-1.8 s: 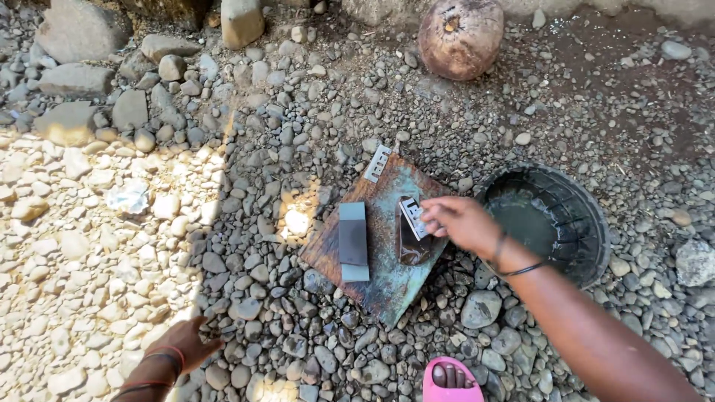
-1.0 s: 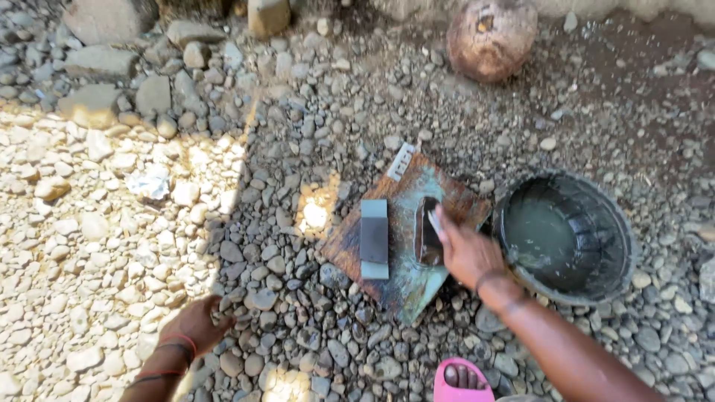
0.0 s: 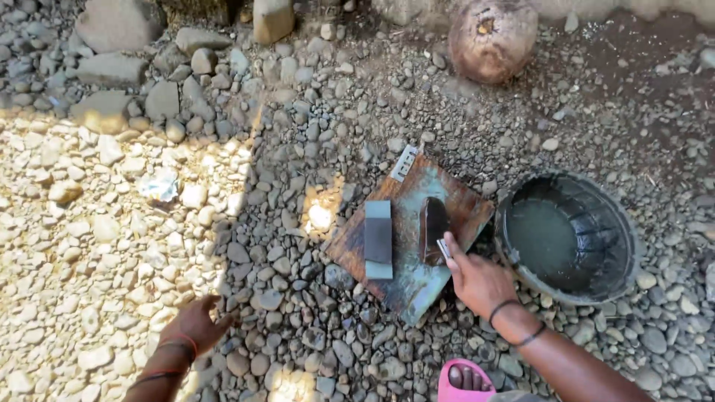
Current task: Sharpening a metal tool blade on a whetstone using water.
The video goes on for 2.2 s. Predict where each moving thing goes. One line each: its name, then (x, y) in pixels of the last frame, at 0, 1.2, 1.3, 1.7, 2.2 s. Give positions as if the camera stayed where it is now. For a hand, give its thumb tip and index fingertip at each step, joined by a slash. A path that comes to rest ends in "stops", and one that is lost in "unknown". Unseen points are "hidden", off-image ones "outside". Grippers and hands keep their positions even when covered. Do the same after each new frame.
slotted metal planer blade: (445, 250) (439, 213) (438, 202) (436, 206) (448, 246)
left hand: (237, 313)/(219, 295) (232, 328)/(217, 308) (231, 327)/(216, 307) (232, 323)/(213, 297) (235, 318)/(213, 291)
right hand: (450, 251)/(446, 220) (447, 234)/(442, 203) (446, 224)/(440, 194) (444, 233)/(441, 203) (451, 250)/(444, 218)

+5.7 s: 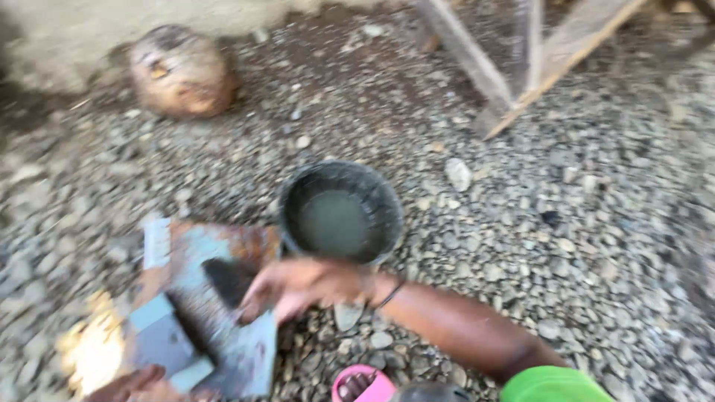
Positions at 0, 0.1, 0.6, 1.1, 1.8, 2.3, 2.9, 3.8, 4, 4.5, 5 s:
slotted metal planer blade: hidden (308, 223) (344, 228) (270, 328) (245, 281) (254, 325) (259, 321) (254, 314) (253, 324) (239, 258) (286, 300)
left hand: outside/(141, 376) outside/(122, 398) outside outside outside outside outside outside outside outside outside
right hand: (279, 312)/(253, 305) (311, 245)/(301, 218) (344, 247)/(342, 214) (280, 356)/(269, 320) (245, 301)/(246, 271) (260, 354)/(256, 318) (264, 348)/(265, 315) (257, 339)/(261, 304) (258, 354)/(256, 318) (232, 274)/(243, 250) (261, 286)/(305, 297)

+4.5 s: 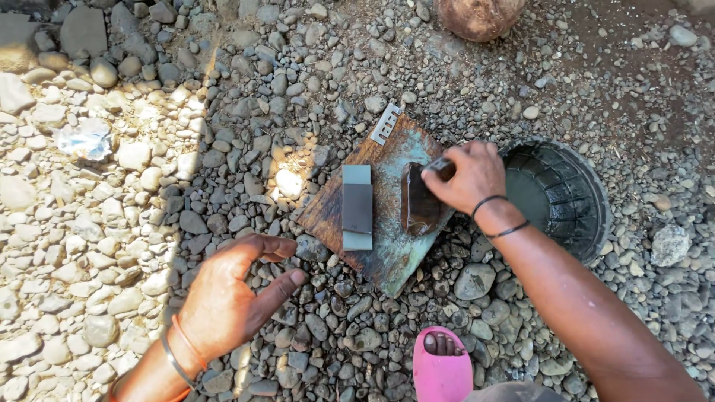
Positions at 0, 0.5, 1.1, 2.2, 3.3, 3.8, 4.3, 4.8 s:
slotted metal planer blade: (438, 168) (438, 229) (425, 205) (427, 197) (419, 156) (413, 225) (408, 275) (419, 229)
left hand: (300, 278)/(289, 248) (308, 276)/(304, 240) (311, 274)/(306, 244) (321, 281)/(313, 256) (332, 290)/(322, 259) (417, 263)/(386, 214) (388, 290)/(394, 280) (359, 280)/(359, 258)
right hand: (424, 177)/(444, 163) (428, 203)/(454, 239) (429, 226)/(421, 196) (431, 216)/(423, 186) (432, 158)/(432, 138) (420, 239)/(417, 227) (429, 290)/(399, 265) (415, 253)/(424, 217)

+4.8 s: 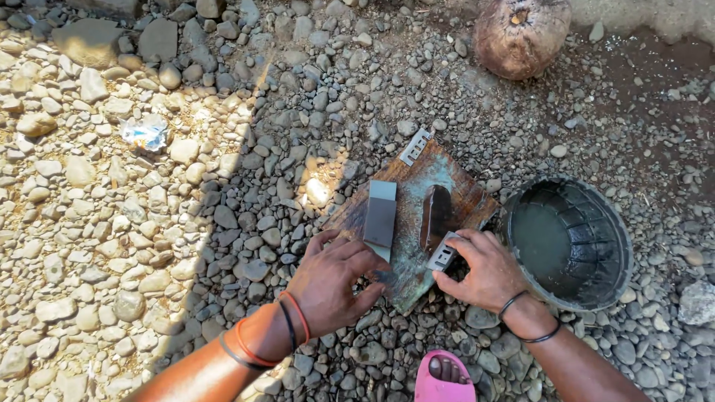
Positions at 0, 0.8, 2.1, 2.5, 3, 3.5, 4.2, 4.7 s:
slotted metal planer blade: (445, 252) (452, 209) (419, 223) (429, 235) (431, 238) (428, 243) (420, 253) (410, 265)
left hand: (379, 290)/(382, 270) (370, 288)/(369, 271) (361, 222)/(374, 193) (378, 251)/(398, 217) (382, 251)/(401, 220) (386, 253)/(404, 227) (384, 252)/(405, 232) (385, 249)/(403, 235)
right hand: (438, 276)/(450, 241) (444, 225)/(461, 200) (398, 267)/(457, 201) (406, 282)/(475, 212) (406, 281)/(478, 213) (405, 292)/(476, 218) (397, 302)/(469, 225) (391, 312)/(454, 239)

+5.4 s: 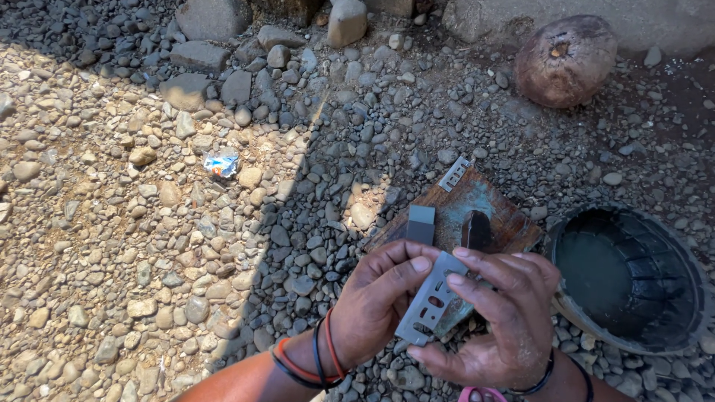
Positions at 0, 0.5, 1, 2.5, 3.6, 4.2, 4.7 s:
slotted metal planer blade: (431, 299) (624, 242) (602, 279) (479, 283) (481, 247) (482, 268) (488, 247)
left hand: (420, 261)/(443, 260) (348, 235)/(386, 241) (353, 237)/(384, 238) (348, 241)/(374, 237) (359, 249)/(379, 243) (359, 249)/(378, 242) (374, 255)/(388, 245)
right hand: (415, 348)/(458, 275) (608, 248)/(641, 230) (586, 280)/(614, 265) (470, 306)/(482, 278) (470, 269)/(483, 241) (472, 290)/(485, 264) (475, 268)/(490, 246)

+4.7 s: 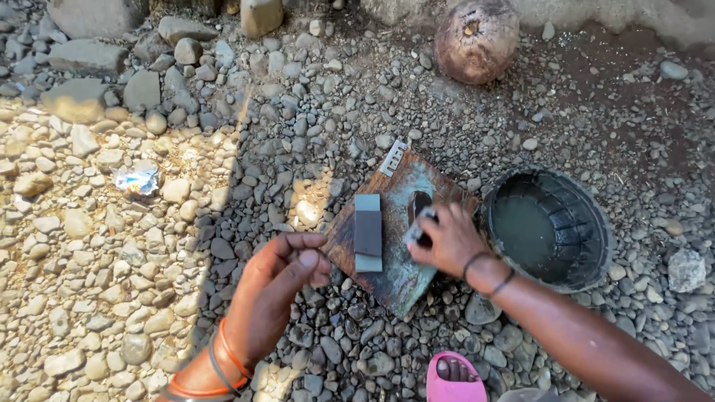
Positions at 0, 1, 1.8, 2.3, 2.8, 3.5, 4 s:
slotted metal planer blade: (419, 227) (428, 218) (431, 242) (425, 217) (415, 253) (418, 227) (417, 255)
left hand: (305, 258)/(319, 245) (312, 267)/(323, 253) (313, 266)/(323, 252) (317, 269)/(328, 253) (314, 269)/(323, 254) (322, 274)/(332, 259) (321, 271)/(330, 256)
right hand: (410, 249)/(420, 226) (417, 238)/(430, 217) (425, 262)/(435, 238) (415, 236)/(427, 215) (409, 277)/(418, 250) (410, 249)/(420, 226) (413, 278)/(419, 250)

